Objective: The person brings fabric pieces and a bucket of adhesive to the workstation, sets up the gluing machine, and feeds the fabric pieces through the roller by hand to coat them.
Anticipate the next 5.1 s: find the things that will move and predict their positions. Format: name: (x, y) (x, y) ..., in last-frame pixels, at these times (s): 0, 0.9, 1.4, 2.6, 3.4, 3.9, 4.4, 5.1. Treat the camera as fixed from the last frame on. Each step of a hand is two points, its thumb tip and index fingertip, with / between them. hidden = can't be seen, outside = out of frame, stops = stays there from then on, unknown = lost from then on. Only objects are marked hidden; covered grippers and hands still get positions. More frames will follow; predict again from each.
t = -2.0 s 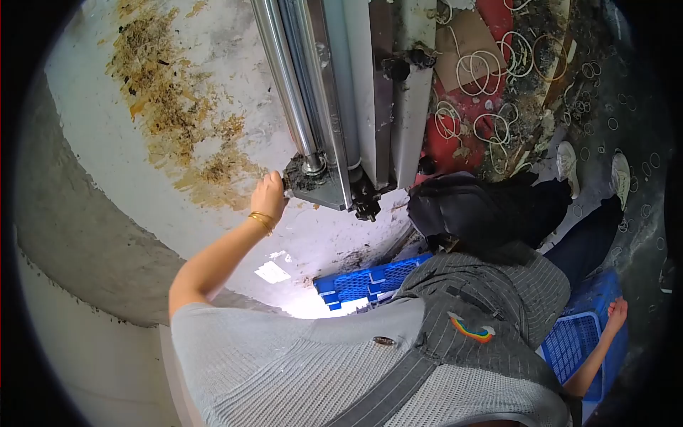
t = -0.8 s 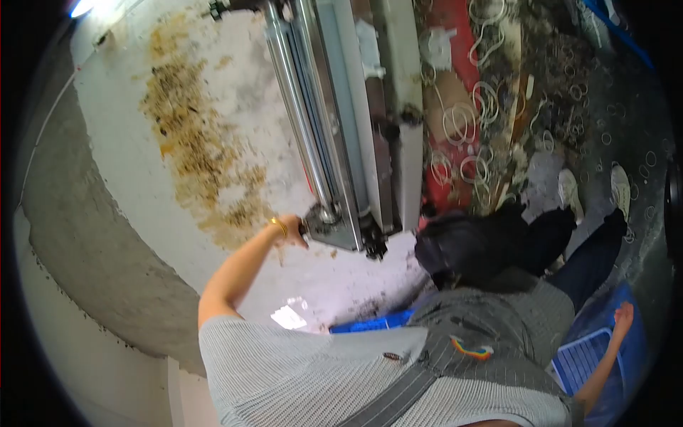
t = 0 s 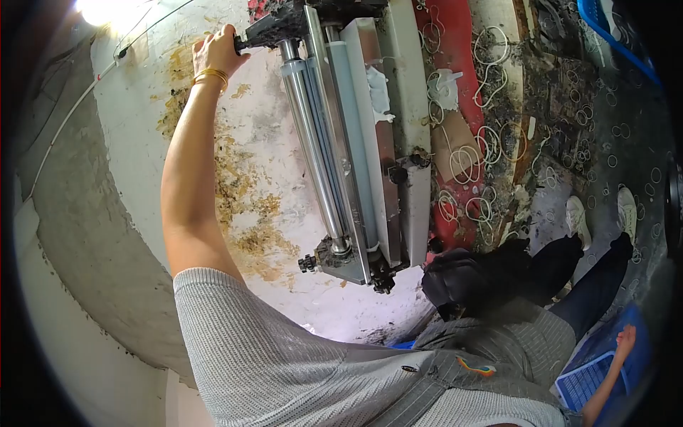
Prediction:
left hand: (246, 57)/(236, 36) (236, 57)/(235, 44) (241, 54)/(232, 33) (312, 275)/(302, 243) (481, 382)/(522, 280) (417, 336)/(493, 335) (343, 335)/(351, 384) (373, 281)/(379, 279)
right hand: (629, 326)/(626, 328) (627, 323)/(624, 326) (631, 317)/(628, 321) (638, 316)/(634, 319) outside/(516, 349) (345, 387)/(418, 291) (534, 300)/(528, 263) (437, 299)/(436, 295)

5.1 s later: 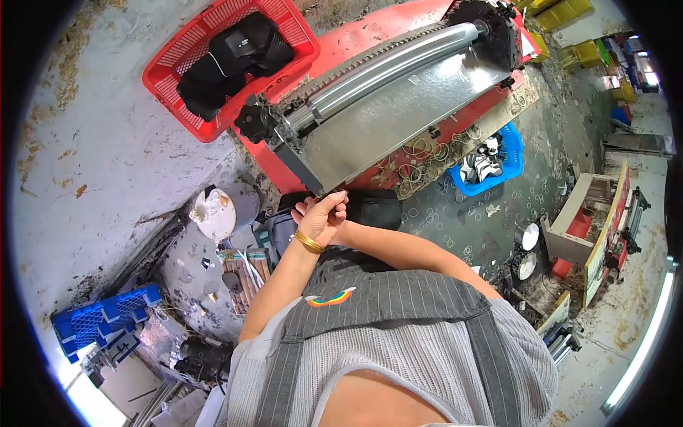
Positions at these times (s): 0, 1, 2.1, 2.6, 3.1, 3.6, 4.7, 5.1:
black fabric shoe piece: hidden hidden hidden hidden hidden hidden (321, 243) (398, 195)
left hand: (340, 193)/(341, 193) (341, 196)/(341, 195) (339, 195)/(340, 195) (338, 195)/(344, 193) (418, 62)/(391, 27) (267, 221)/(249, 214) (308, 246)/(311, 237) (386, 153)/(384, 144)
right hand: (316, 232)/(312, 227) (309, 231)/(306, 226) (333, 234)/(328, 227) (311, 215)/(304, 214) (301, 219)/(292, 210) (317, 234)/(306, 197) (336, 235)/(327, 228) (430, 195)/(426, 189)

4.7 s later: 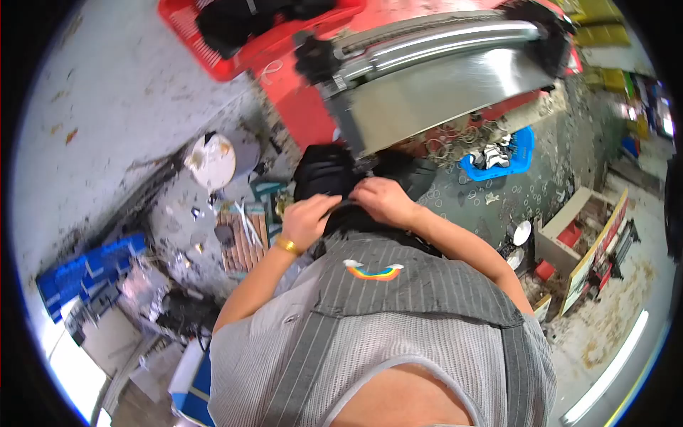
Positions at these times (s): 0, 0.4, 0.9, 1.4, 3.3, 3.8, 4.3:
black fabric shoe piece: (347, 208) (428, 171) (446, 152) (449, 131) hidden hidden outside
left hand: (332, 211)/(337, 201) (463, 131)/(461, 120) (500, 48)/(495, 14) (501, 24)/outside unknown
right hand: (362, 202)/(355, 193) (477, 180)/(473, 173) (486, 162)/(480, 161) (494, 137)/(488, 136) unknown

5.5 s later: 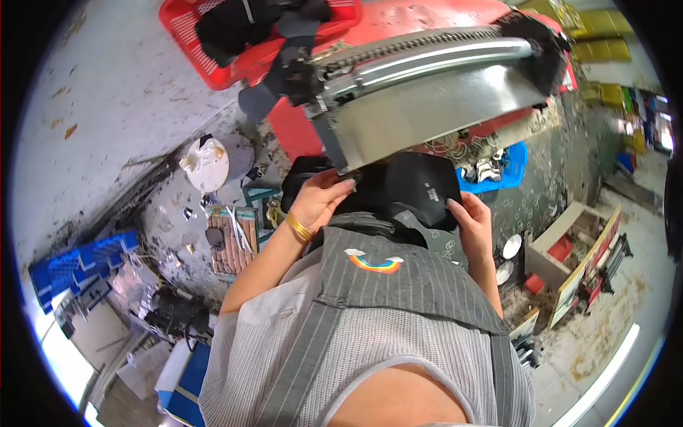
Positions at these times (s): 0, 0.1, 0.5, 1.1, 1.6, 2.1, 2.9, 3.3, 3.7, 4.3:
black fabric shoe piece: (423, 189) (423, 189) (431, 189) (429, 186) (447, 189) (490, 206) (508, 225) (502, 217) (503, 224) (495, 189)
left hand: (346, 181)/(349, 169) (348, 181)/(350, 170) (347, 180)/(350, 172) (348, 181)/(350, 176) (491, 77)/(483, 34) (501, 213)/(499, 186) (511, 226)/(507, 221) (507, 227)/(504, 221) (506, 227)/(504, 222) (499, 195)/(500, 188)
right hand: (450, 202)/(448, 194) (451, 204)/(448, 195) (457, 203)/(455, 194) (455, 199)/(452, 193) (473, 204)/(470, 197) (502, 214)/(495, 204) (555, 35)/(559, 30) (553, 30)/(560, 31) (479, 35)/(485, 23) (467, 32)/(463, 33)

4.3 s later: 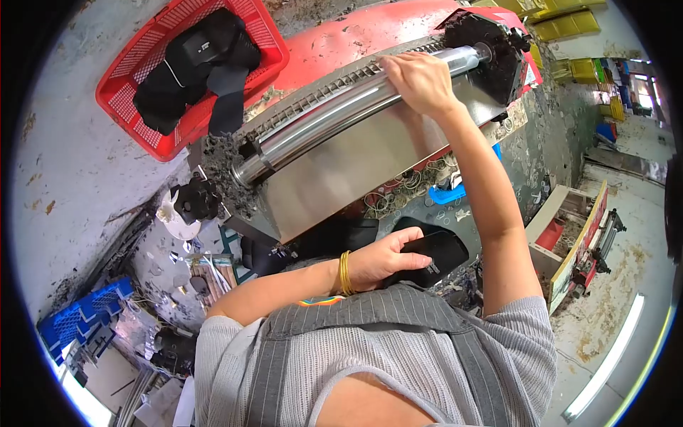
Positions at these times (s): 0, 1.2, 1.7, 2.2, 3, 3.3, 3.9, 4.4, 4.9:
black fabric shoe piece: (429, 252) (349, 282) hidden hidden hidden hidden hidden hidden hidden
stainless steel feed plate: (368, 160) (368, 160) (368, 160) (368, 160) (383, 151) (380, 154) (385, 162) (378, 167) (371, 174)
left hand: (431, 261)/(437, 247) (331, 288)/(335, 274) (346, 276)/(341, 255) (478, 227)/(480, 220) (373, 186)/(389, 188) (365, 177)/(387, 182) (368, 186)/(387, 186) (368, 189)/(383, 188) (368, 189)/(381, 191)
right hand: (388, 64)/(387, 62) (400, 282)/(398, 271) (465, 244)/(439, 221) (503, 251)/(488, 219) (467, 133)/(452, 142) (466, 131)/(449, 140) (473, 136)/(456, 143) (440, 112)/(437, 97) (429, 105)/(430, 99)

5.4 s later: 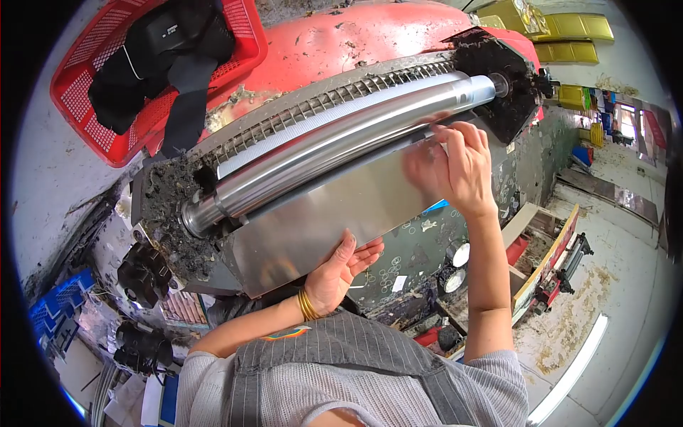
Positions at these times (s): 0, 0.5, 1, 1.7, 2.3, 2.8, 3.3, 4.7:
stainless steel feed plate: (347, 208) (368, 188) (379, 174) (361, 184) stops
left hand: (345, 237)/(362, 239) (346, 235)/(368, 233) (352, 245)/(372, 242) (446, 297)/(443, 263) (423, 287)/(425, 259) (423, 264)/(426, 265) (453, 306)/(460, 307) (429, 309)/(405, 317)
right hand: (442, 149)/(444, 137) (541, 157)/(543, 155) (543, 138)/(536, 128) (475, 292)/(454, 258) (433, 298)/(415, 273) (414, 258)/(433, 252) (444, 306)/(473, 269) (380, 92)/(381, 67)

